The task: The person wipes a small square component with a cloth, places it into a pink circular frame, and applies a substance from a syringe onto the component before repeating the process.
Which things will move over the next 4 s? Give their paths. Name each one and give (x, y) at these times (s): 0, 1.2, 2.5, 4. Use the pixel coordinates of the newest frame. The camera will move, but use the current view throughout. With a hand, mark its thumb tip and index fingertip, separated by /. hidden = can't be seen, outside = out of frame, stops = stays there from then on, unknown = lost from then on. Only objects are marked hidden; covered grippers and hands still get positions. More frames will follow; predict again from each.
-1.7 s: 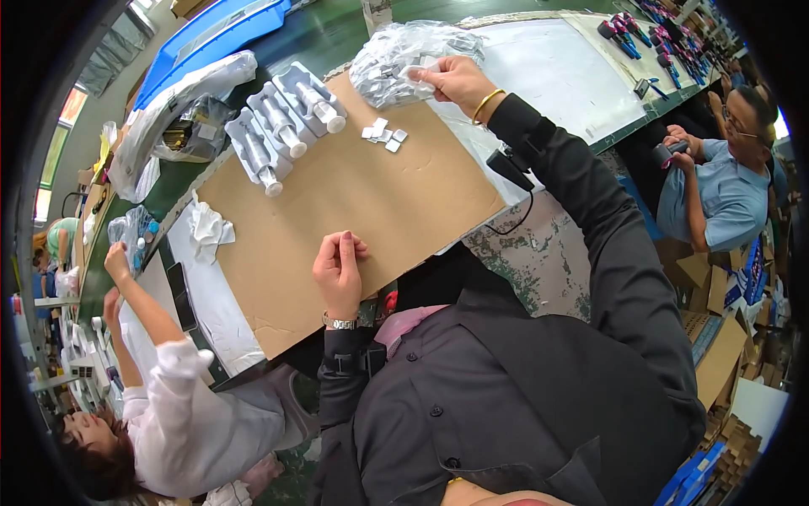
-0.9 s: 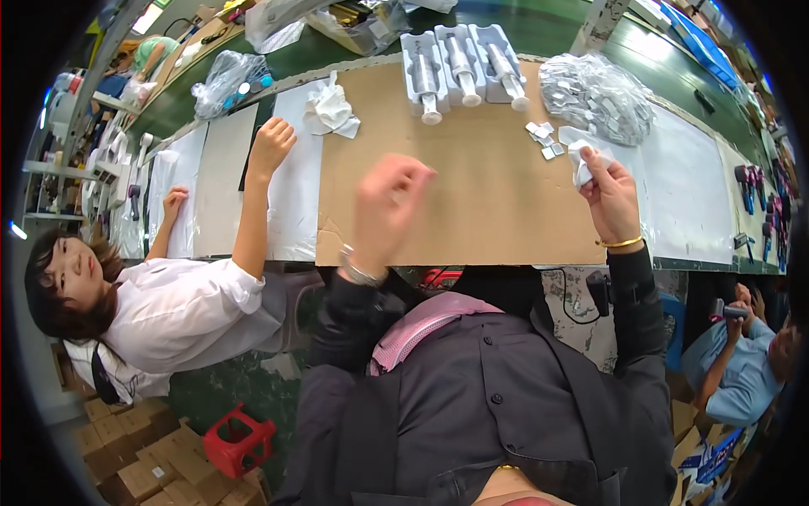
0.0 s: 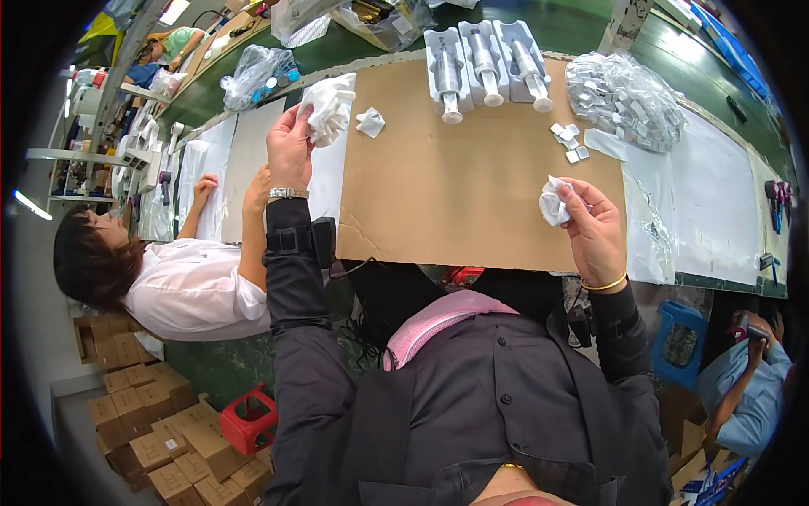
small crumpled white cloth: (555, 201) (482, 183) hidden hidden
large crumpled white cloth: (329, 108) (412, 150) (369, 75) (369, 75)
black handheld fan with pink circular frame: hidden (714, 220) (698, 187) (476, 179)
left hand: (309, 108)/(312, 104) (404, 152)/(400, 141) (371, 120)/(373, 125) (477, 183)/(450, 152)
right hand: (567, 191)/(557, 181) (484, 173)/(474, 162) (684, 195)/(706, 189) (526, 96)/(544, 66)

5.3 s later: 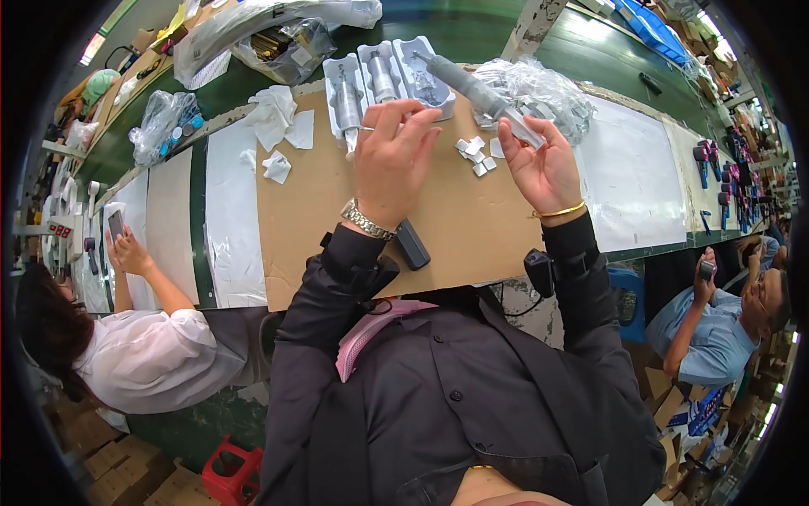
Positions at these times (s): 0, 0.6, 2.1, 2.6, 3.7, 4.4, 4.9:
black handheld fan with pink circular frame: (407, 240) (395, 215) (394, 207) (394, 207) (394, 207) (402, 215) (404, 225)
large syringe of gray paste: (483, 97) (486, 131) (509, 113) (486, 158) (498, 168) (483, 149) (462, 157)
small white square component: (381, 189) (381, 189) (381, 189) (381, 189) (381, 189) (381, 189) (388, 211)
left hand: (429, 133)/(431, 121) (393, 199)/(368, 182) (501, 95)/(507, 116) (464, 148)/(481, 162) (451, 155)/(479, 171) (393, 197)/(378, 173) (399, 223)/(396, 203)
right hand: (532, 120)/(518, 119) (533, 144)/(515, 145) (585, 144)/(535, 136) (617, 170)/(547, 119) (641, 234)/(558, 108) (615, 122)/(539, 115) (594, 122)/(505, 92)

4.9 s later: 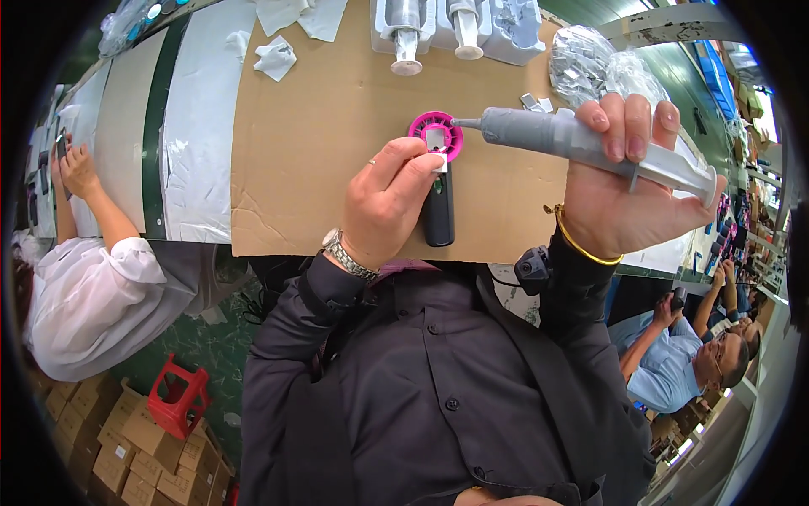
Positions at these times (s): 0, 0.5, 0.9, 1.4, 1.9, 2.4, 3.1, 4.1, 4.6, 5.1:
large syringe of gray paste: (575, 139) (546, 157) (517, 151) (523, 150) (541, 154) (549, 132) (543, 133) (544, 139) (543, 147) (546, 140)
left hand: (433, 172)/(442, 149) (426, 173)/(436, 156) (423, 169)/(432, 154) (421, 169)/(431, 154) (427, 173)/(434, 155) (424, 169)/(429, 150) stops
right hand: (724, 198)/(681, 116) (712, 212)/(637, 89) (696, 198)/(598, 95) (695, 193)/(607, 121) (697, 192)/(616, 110) (671, 149)/(623, 107) (630, 136)/(600, 131) (652, 153)/(609, 130) (697, 192)/(627, 110) (659, 149)/(617, 121)

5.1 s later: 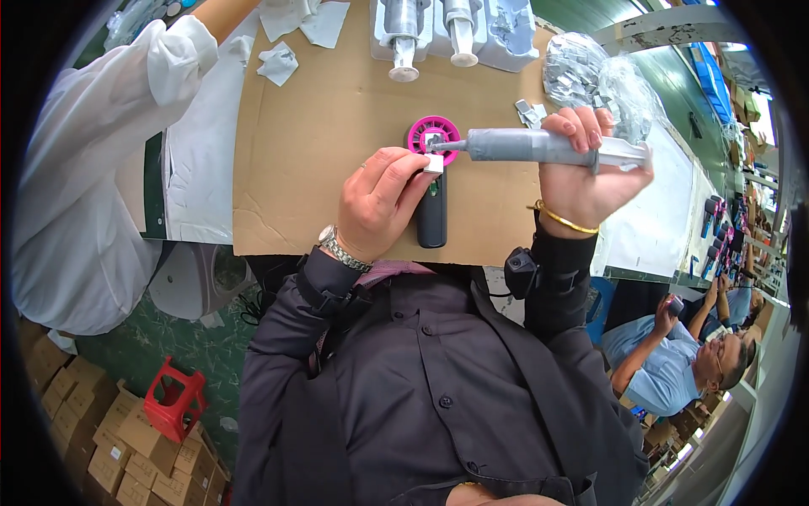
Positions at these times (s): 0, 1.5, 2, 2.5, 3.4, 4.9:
large syringe of gray paste: (544, 147) (605, 180) (600, 186) (569, 183) (563, 177) (553, 153)
small silvery square plate: hidden hidden (534, 110) (437, 122) (434, 140) (435, 141)
left hand: (428, 175)/(425, 161) (514, 94)/(521, 95) (521, 95)/(522, 93) (428, 115)/(430, 109) (429, 134)/(428, 127) (435, 176)/(409, 114)
right hand: (654, 155)/(612, 128) (640, 189)/(639, 200) (633, 198)/(631, 208) (618, 185)/(613, 195) (613, 180)/(607, 188) (650, 173)/(617, 152)

